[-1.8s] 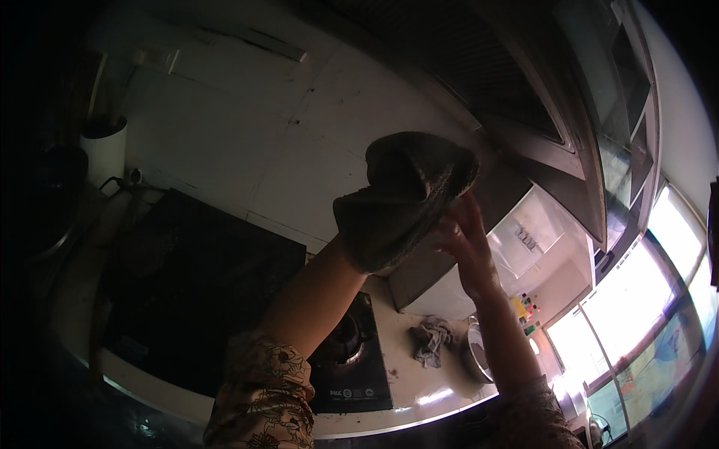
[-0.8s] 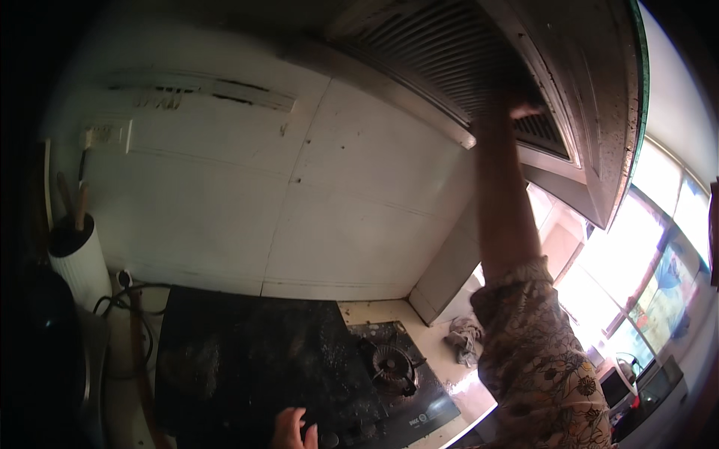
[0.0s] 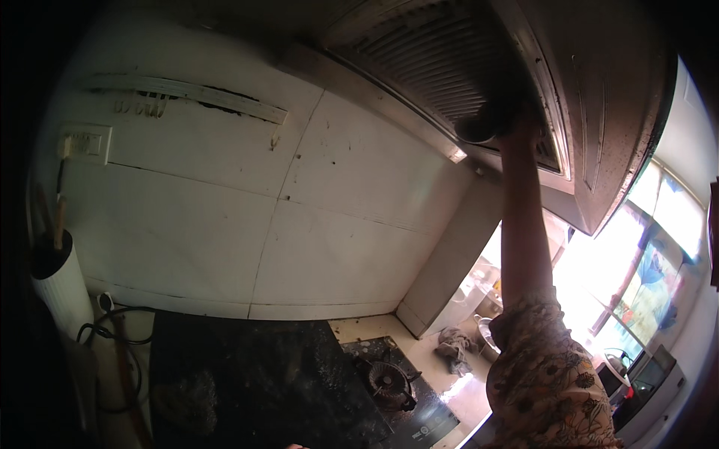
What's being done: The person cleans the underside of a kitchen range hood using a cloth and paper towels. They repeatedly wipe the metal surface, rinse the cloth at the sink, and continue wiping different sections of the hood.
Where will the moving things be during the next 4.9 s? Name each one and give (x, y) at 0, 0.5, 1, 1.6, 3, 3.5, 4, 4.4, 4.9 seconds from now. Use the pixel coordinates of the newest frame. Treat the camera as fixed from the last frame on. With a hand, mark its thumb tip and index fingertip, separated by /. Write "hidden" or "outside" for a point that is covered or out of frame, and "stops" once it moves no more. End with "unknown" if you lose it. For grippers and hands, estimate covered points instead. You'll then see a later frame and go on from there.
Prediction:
grey-green cleaning cloth: (491, 116) (441, 117) (460, 125) (455, 144) (427, 125) (385, 152) (289, 342) (287, 414) (287, 414)
left hand: outside outside/(307, 448) outside outside/(306, 446) outside/(305, 447) outside/(302, 444) (282, 409)/(243, 377) outside outside
right hand: (501, 99)/(503, 93) (465, 92)/(477, 87) (476, 107)/(498, 107) (467, 121)/(476, 115) (464, 108)/(470, 89) (427, 100)/(433, 96) (325, 286)/(326, 283) (375, 428)/(366, 423) outside

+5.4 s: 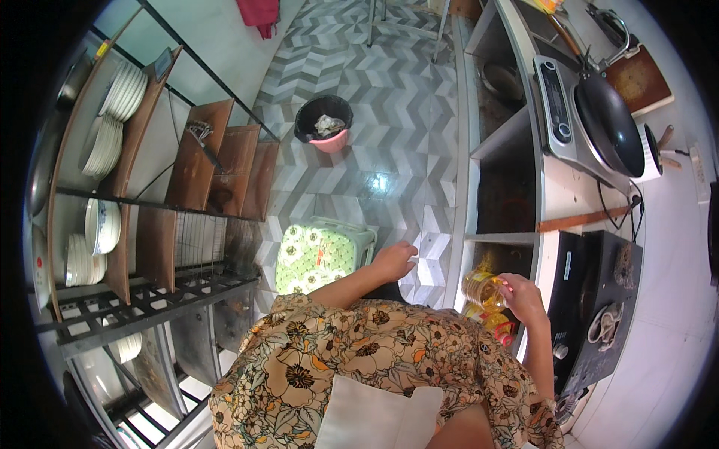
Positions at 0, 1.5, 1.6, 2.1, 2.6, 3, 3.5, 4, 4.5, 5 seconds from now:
thin wooden stick: hidden (566, 387) (566, 387) (566, 387) (561, 382) (571, 411) (602, 378) (643, 407) hidden hidden
left hand: (412, 264)/(414, 254) (426, 306)/(437, 300) (431, 313)/(441, 307) (427, 282)/(436, 273) (426, 294)/(433, 284) (491, 326)/(499, 315) (594, 369)/(597, 370) (607, 329)/(622, 320) (602, 320)/(607, 317) (599, 321)/(604, 318)
right hand: (503, 287)/(503, 276) (452, 379)/(452, 377) (452, 386)/(453, 382) (547, 381)/(544, 382) (556, 370)/(548, 371) (552, 394)/(550, 395) (576, 363)/(587, 362) unknown

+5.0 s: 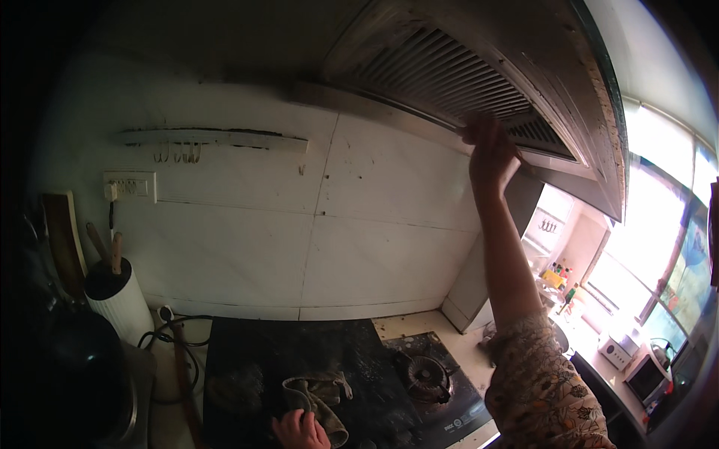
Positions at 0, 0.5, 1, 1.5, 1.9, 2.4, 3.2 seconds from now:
thin wooden stick: (494, 141) (497, 123) (480, 121) hidden hidden hidden (466, 100)
right hand: (476, 113)/(466, 119) (475, 95)/(475, 98) (460, 95)/(457, 101) (462, 100)/(456, 110) (453, 91)/(444, 100) (446, 93)/(444, 91) (453, 84)/(447, 86)

